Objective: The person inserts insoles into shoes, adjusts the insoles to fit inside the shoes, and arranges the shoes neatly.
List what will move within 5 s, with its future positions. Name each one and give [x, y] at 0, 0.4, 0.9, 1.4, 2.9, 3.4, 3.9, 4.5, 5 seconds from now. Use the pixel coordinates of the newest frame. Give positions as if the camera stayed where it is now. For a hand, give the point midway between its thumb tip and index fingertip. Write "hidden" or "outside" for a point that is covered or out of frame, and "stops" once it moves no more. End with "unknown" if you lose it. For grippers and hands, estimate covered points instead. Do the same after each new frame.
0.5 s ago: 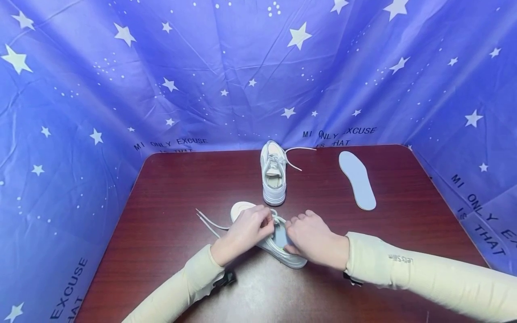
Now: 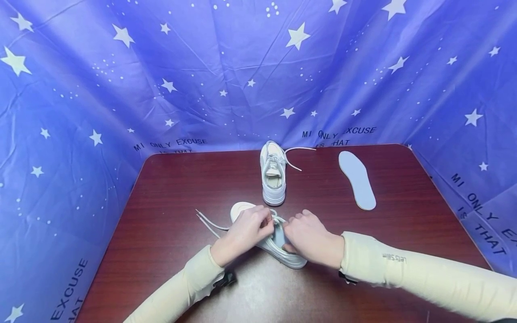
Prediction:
right hand: [295, 241] [294, 242] [300, 247] [306, 249] [303, 252] [308, 264] [308, 264] [311, 266] [306, 260]

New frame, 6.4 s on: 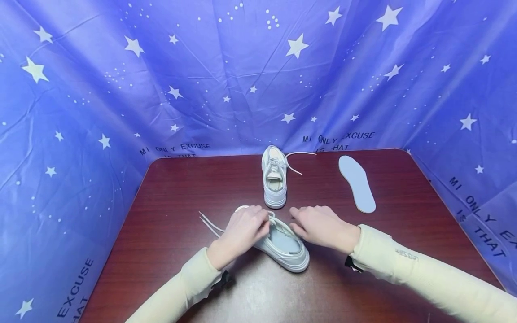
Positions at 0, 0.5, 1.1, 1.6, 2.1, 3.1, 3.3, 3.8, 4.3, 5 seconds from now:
white sneaker: [272, 240] [262, 235] [256, 234] [253, 220] [251, 208] [239, 181] [240, 179] [242, 180] [241, 180] [238, 180]
light blue insole: [284, 243] [268, 242] [256, 236] [252, 223] [249, 210] [237, 177] [238, 176] [241, 178] [240, 180] [238, 182]
left hand: [271, 224] [262, 219] [256, 214] [253, 203] [250, 192] [240, 163] [240, 162] [242, 166] [242, 167] [246, 176]
right hand: [303, 224] [308, 215] [313, 221] stops

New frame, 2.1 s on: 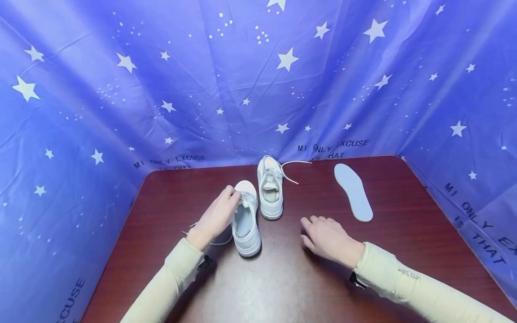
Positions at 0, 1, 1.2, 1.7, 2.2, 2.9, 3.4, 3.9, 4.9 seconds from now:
white sneaker: [246, 219] [234, 192] [235, 189] [237, 190] [235, 191] stops
light blue insole: [244, 222] [232, 188] [233, 186] [236, 189] [235, 191] stops
left hand: [245, 203] [234, 173] [235, 173] [236, 176] [237, 177] [240, 187] [250, 202] [260, 218] [257, 230]
right hand: [314, 234] [312, 236] [312, 237] [313, 238] [313, 237] [310, 235] [308, 233] [311, 230] [303, 215]

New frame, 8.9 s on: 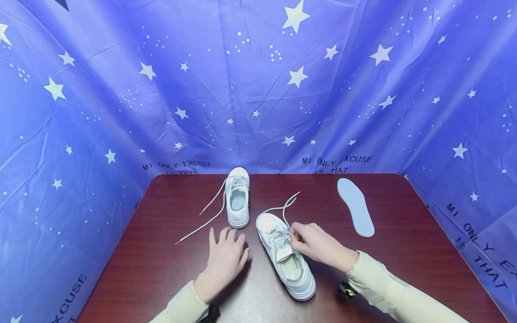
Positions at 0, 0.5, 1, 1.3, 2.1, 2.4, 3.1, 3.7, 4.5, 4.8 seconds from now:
white sneaker: [285, 256] [284, 266] [283, 272] [283, 271] [282, 269] [280, 269] [274, 278] stops
left hand: [252, 245] [250, 250] [245, 249] [244, 248] [240, 249] [242, 244] [242, 242] [251, 244] [291, 280] [290, 280]
right hand: [300, 241] [300, 251] [301, 257] [298, 257] [296, 254] [294, 254] [285, 262] [299, 253] [310, 265] [308, 262]

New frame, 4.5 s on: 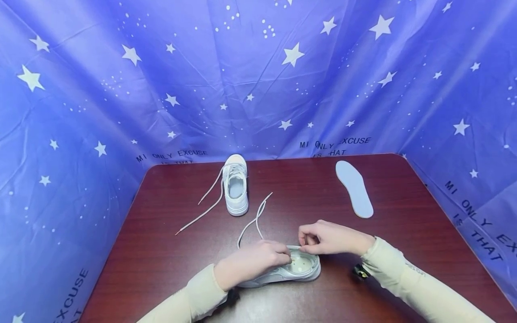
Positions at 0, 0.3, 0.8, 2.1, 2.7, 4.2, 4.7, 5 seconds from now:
white sneaker: [274, 266] [274, 266] [273, 266] [274, 262] [276, 258] [274, 245] [276, 248] [279, 247]
left hand: [292, 267] [291, 267] [290, 275] [282, 263] [279, 258] [273, 246] stops
right hand: [310, 250] [309, 248] [306, 248] [307, 246] [309, 243] [319, 233] [320, 237] [313, 245]

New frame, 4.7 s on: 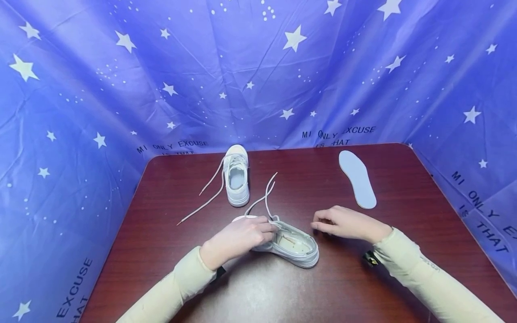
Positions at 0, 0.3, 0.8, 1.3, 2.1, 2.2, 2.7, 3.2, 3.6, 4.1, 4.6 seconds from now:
light blue insole: [358, 179] [358, 179] [358, 179] [358, 179] [357, 180] [357, 180] [358, 179] [356, 181] [355, 184] [346, 195] [337, 209]
right hand: [321, 230] [315, 237] [320, 234] [333, 206] [362, 175] [364, 174] [364, 174] [363, 174] [361, 176] [351, 186] [341, 200]

